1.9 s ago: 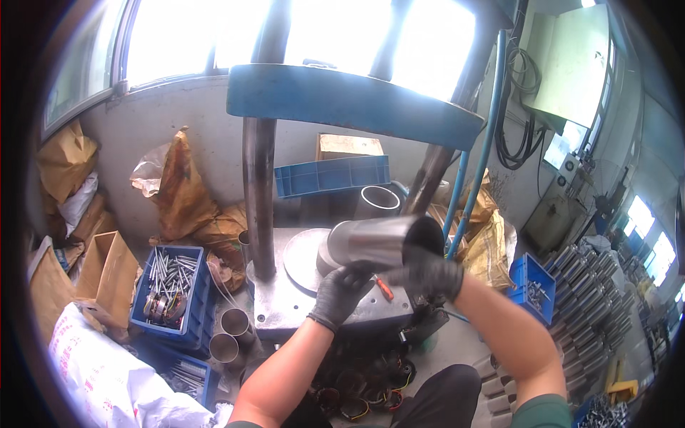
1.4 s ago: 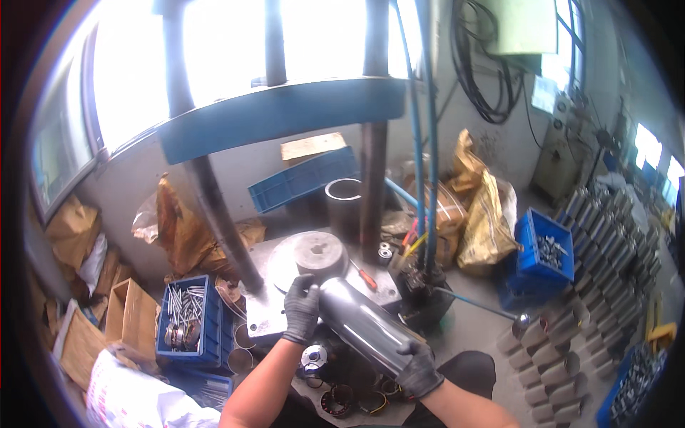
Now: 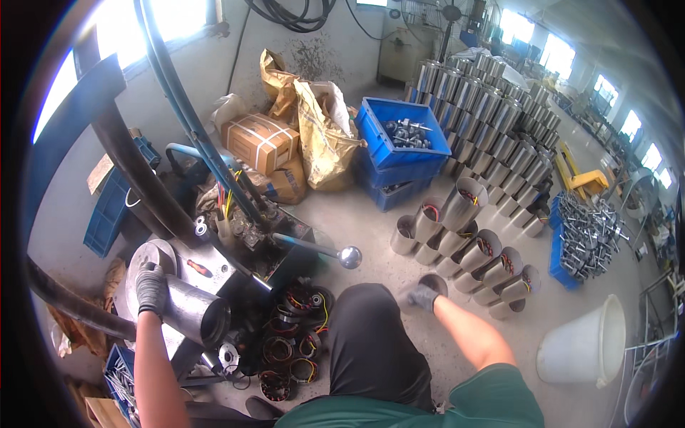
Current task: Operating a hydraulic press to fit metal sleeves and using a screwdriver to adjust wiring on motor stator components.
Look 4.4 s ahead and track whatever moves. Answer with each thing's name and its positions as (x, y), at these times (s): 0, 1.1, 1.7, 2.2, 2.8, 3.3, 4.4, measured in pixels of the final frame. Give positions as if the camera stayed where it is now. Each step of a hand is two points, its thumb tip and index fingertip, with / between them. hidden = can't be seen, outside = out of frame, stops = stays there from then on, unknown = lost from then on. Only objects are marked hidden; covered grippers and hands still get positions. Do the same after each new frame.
large steel cylinder sleeve: (190, 310) (185, 317) (191, 322) (194, 304) (189, 305) (142, 245) (116, 267)
thin steel motor sleeve: (430, 291) (488, 221) (481, 225) hidden hidden hidden hidden
left hand: (151, 269)/(152, 270) (152, 272)/(151, 269) (157, 270)/(159, 275) (152, 268)/(144, 265) (176, 298)/(188, 299) (146, 264)/(169, 243) (121, 298)/(134, 293)
right hand: (406, 299)/(406, 300) (481, 227)/(481, 228) (484, 211)/(488, 208) (266, 323)/(258, 312) (187, 302)/(184, 298) (140, 268)/(140, 266) (254, 337)/(243, 337)

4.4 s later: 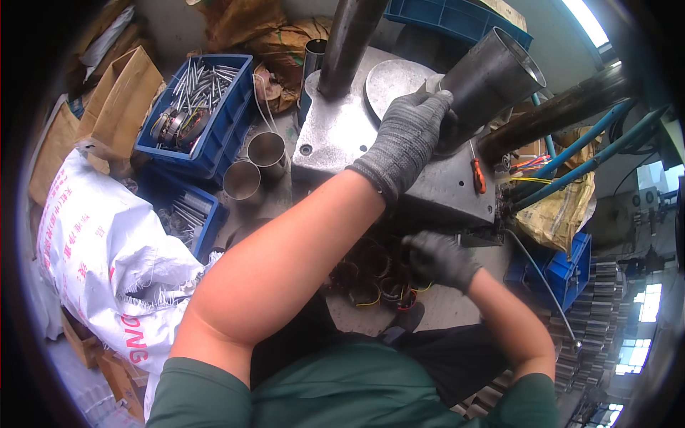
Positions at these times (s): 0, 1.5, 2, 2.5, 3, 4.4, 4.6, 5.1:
motor stator with colored wires: hidden (464, 215) (461, 195) (439, 175) (439, 161) (455, 185) (458, 185) (456, 195)
orange-handled screwdriver: (477, 171) (477, 171) (477, 171) (477, 171) (469, 162) (511, 277) (517, 300) (505, 285)
left hand: (442, 94)/(453, 113) (449, 243)/(445, 189) (455, 222)/(451, 184) (432, 188)/(434, 144) (436, 175)/(430, 122) (458, 205)/(439, 170) (466, 204)/(443, 167) (463, 212)/(443, 174)
right hand: (419, 259)/(410, 245) (475, 225)/(485, 203) (464, 205)/(451, 200) (456, 231)/(453, 210) (463, 185)/(467, 171) (489, 279)/(507, 275) (492, 296)/(513, 298) (477, 277)/(494, 271)

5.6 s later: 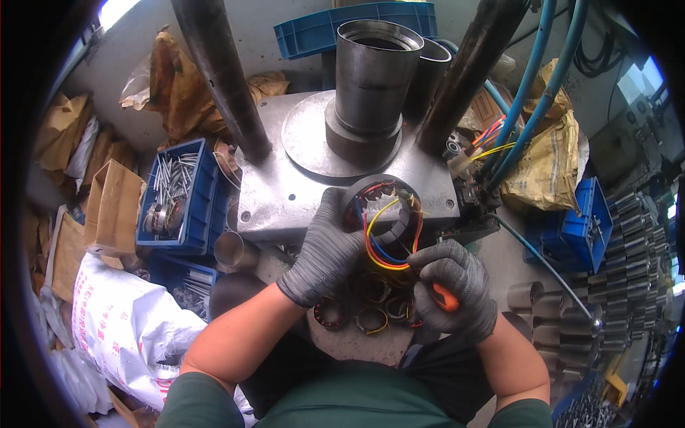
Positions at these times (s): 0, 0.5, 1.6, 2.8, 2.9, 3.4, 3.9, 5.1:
motor stator with colored wires: (382, 212) (389, 218) (381, 209) (376, 206) (376, 206) (386, 216) (395, 230) (380, 217)
orange-handled screwdriver: (438, 290) (425, 296) (432, 296) (457, 274) (455, 271) (448, 278) (435, 288) (447, 287)
left hand: (389, 230)/(367, 195) (392, 237)/(370, 203) (389, 229)/(366, 194) (379, 221)/(357, 193) (379, 222)/(357, 194) (391, 233)/(370, 198) (388, 250)/(369, 206) (385, 232)/(368, 201)
right hand: (419, 288)/(427, 278) (412, 288)/(416, 281) (415, 294)/(422, 283) (446, 280)/(452, 270) (443, 280)/(450, 269) (432, 282)/(437, 266) (429, 288)/(429, 280) (442, 297)/(451, 285)

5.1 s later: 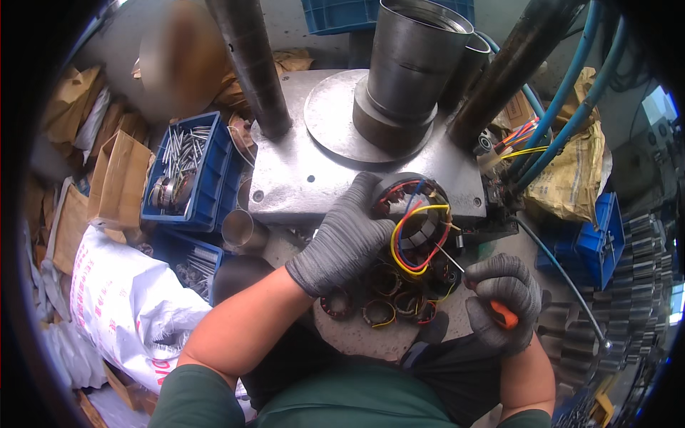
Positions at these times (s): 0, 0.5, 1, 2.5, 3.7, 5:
motor stator with colored wires: (410, 210) (418, 215) stops
orange-handled screwdriver: (487, 299) (484, 303) (481, 303) (490, 303) (471, 300) (484, 297)
left hand: (415, 227)/(397, 191) (420, 232)/(404, 192) (421, 242)/(407, 200) (415, 232)/(400, 191) (420, 239)/(403, 195) (416, 236)/(402, 199)
right hand: (468, 303)/(481, 292) (465, 301)/(475, 293) (463, 302)/(471, 294) (469, 301)/(480, 293) (453, 297)/(463, 288) (462, 297)/(473, 289)

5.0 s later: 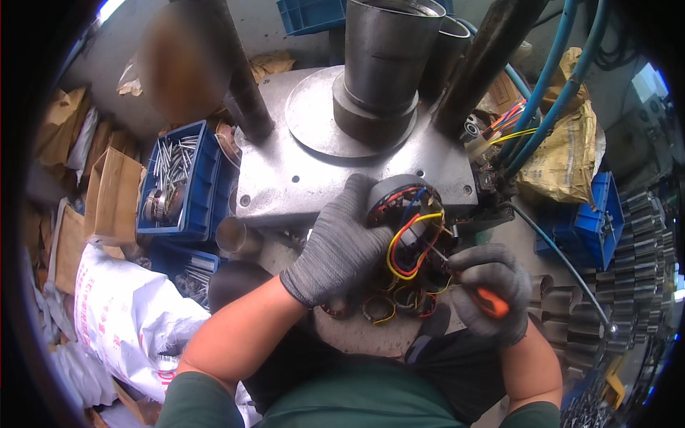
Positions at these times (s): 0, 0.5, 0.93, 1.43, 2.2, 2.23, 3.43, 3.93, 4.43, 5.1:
motor stator with colored wires: (405, 211) (404, 213) (411, 221) (404, 215) (403, 216) (404, 215) (407, 216) (410, 217) (407, 216) (414, 228)
orange-handled screwdriver: (475, 288) (474, 273) (450, 269) (462, 275) (471, 273) (472, 274) (478, 288) (480, 279) (472, 272) (461, 283)
left hand: (400, 229)/(383, 193) (396, 230)/(384, 193) (400, 243)/(387, 200) (399, 236)/(373, 186) (402, 235)/(384, 196) (402, 235)/(383, 197) (397, 235)/(380, 199) (401, 237)/(386, 203) (399, 235)/(382, 200) (399, 249)/(386, 215)
right hand: (452, 289)/(463, 280) (456, 275)/(467, 264) (438, 270)/(441, 259) (448, 276)/(452, 266) (455, 275)/(464, 264) (455, 275)/(463, 264) (463, 284)/(468, 280) (462, 278)/(467, 269) (457, 269)/(460, 260) (453, 284)/(445, 275)

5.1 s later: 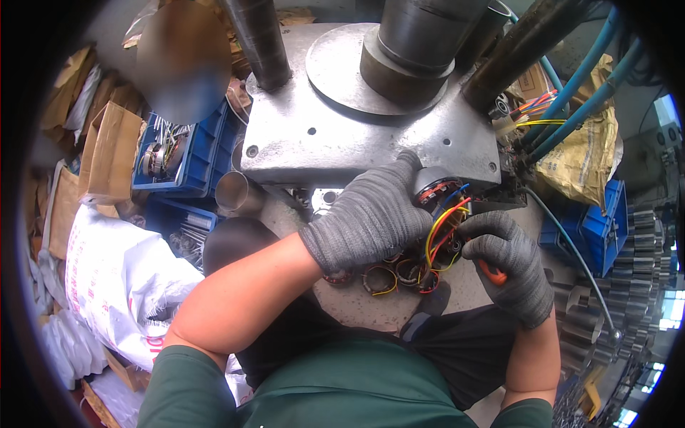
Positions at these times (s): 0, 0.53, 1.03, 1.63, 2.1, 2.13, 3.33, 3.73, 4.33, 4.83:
motor stator with colored wires: (440, 198) (436, 204) (408, 174) (388, 183) (426, 217) (432, 217) (450, 184) (427, 183) (410, 166) (411, 164)
orange-handled screwdriver: (483, 263) (485, 275) (554, 213) (526, 228) (518, 199) (519, 201) (494, 195) (483, 194) (509, 229) (510, 228)
left hand: (422, 219)/(409, 180) (424, 216)/(403, 183) (377, 127)/(415, 136) (379, 160)/(431, 182) (415, 187)/(458, 216) (423, 189)/(470, 222) (427, 184)/(440, 196) (422, 195)/(413, 156) (396, 177)/(403, 141) (403, 179)/(407, 131)
right hand: (473, 264)/(469, 253) (467, 268)/(473, 264) (539, 215)/(549, 199) (499, 211)/(525, 207) (479, 214)/(508, 192) (481, 215)/(507, 195) (468, 189)/(462, 175) (459, 194)/(473, 168) (491, 225)/(498, 218) (495, 220)/(499, 216)

